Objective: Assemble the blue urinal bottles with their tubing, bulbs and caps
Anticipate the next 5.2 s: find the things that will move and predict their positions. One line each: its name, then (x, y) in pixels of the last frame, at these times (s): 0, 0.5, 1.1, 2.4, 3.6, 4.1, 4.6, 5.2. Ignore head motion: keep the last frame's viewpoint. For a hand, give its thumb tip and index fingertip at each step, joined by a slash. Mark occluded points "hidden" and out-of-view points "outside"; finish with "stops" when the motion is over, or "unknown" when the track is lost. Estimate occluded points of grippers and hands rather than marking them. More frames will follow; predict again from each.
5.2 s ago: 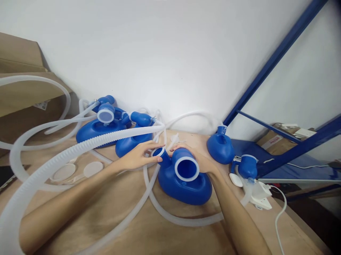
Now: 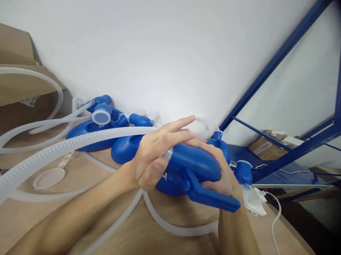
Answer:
narrow blue receiver cup with handle: (194, 166) (184, 162) (176, 151) (176, 152) (185, 153) (186, 154) (183, 156) (179, 155)
translucent white lid with strap: (168, 154) (164, 140) (157, 138) (157, 159) (170, 139) hidden (166, 149) (166, 147)
left hand: (170, 160)/(201, 138) (168, 131)/(185, 129) (166, 124)/(175, 132) (180, 125)/(180, 129) (182, 134)/(177, 110) (181, 146)/(197, 125) (179, 139)/(181, 142) (181, 141)/(182, 140)
right hand: (189, 184)/(181, 144) (177, 166)/(183, 140) (172, 159)/(173, 137) (183, 145)/(168, 135) (181, 146)/(185, 146) (186, 155)/(182, 150) (196, 144)/(181, 128) (183, 147)/(175, 143)

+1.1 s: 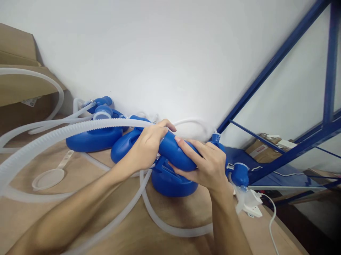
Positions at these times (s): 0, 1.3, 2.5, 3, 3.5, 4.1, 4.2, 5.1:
narrow blue receiver cup with handle: (177, 153) (179, 154) (188, 155) (190, 156) (187, 158) (183, 157) (182, 157) (190, 159)
translucent white lid with strap: (161, 140) (159, 159) (170, 141) (172, 152) (164, 149) (165, 148) (167, 147) hidden
left hand: (167, 127)/(176, 135) (181, 129)/(181, 132) (183, 137)/(178, 114) (182, 148)/(197, 129) (180, 141)/(182, 145) (182, 143)/(183, 143) (183, 143)/(184, 143) (183, 146)/(191, 149)
right hand: (172, 161)/(174, 139) (183, 148)/(169, 137) (181, 148)/(185, 149) (187, 156)/(182, 152) (196, 147)/(182, 131) (183, 149)/(176, 146) (185, 151)/(177, 145) (188, 160)/(196, 162)

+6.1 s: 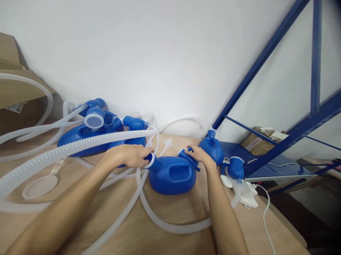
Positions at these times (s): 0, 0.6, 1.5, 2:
blue urinal bottle: (173, 176) (182, 175) (189, 172) (188, 173)
narrow blue receiver cup with handle: (188, 157) (189, 149) stops
white corrugated hose: (165, 226) (165, 227) (160, 230) (152, 217)
left hand: (148, 160)/(149, 157) (161, 153)/(162, 160) (147, 171)/(157, 165) (155, 142)/(154, 143)
right hand: (185, 151)/(186, 148) (184, 177)/(173, 150) (186, 168)/(181, 148) (172, 166)/(167, 141)

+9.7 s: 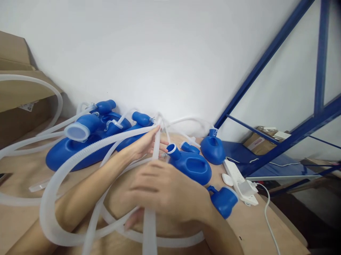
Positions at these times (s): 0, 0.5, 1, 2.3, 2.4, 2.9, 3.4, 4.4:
white corrugated hose with bottle cap: (152, 181) (154, 175) (169, 142) (173, 67) (157, 67) (110, 77) (112, 81) (116, 90)
right hand: (130, 208)/(118, 201) (162, 219)/(136, 196) (201, 128)/(204, 122) (176, 150)/(178, 132) (183, 156)/(184, 138) (187, 167)/(186, 153) (187, 173)/(186, 162) (186, 174)/(187, 163)

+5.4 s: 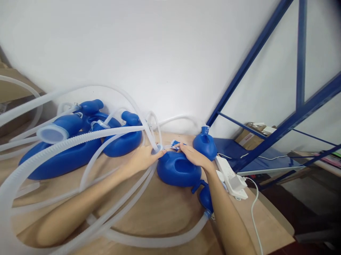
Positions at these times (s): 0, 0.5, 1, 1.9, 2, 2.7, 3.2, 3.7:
blue urinal bottle: (179, 170) (175, 173) (174, 173) (174, 174) (173, 174) (173, 175) (175, 166) (202, 139)
white corrugated hose with bottle cap: (85, 84) (81, 83) (90, 88) (89, 86) (89, 86) (85, 84) (107, 93) (77, 44)
left hand: (164, 151)/(157, 151) (165, 154)/(170, 152) (163, 155)/(161, 156) (161, 150)/(163, 152) (161, 150)/(163, 151) (161, 147)/(163, 150) (144, 169)/(137, 168) (147, 179)/(157, 168)
right hand: (176, 146)/(171, 150) (167, 153)/(164, 153) (164, 156)/(161, 153) (163, 155)/(159, 152) (163, 156)/(159, 152) (162, 154)/(160, 152) (173, 143)/(172, 146) (219, 121)/(217, 135)

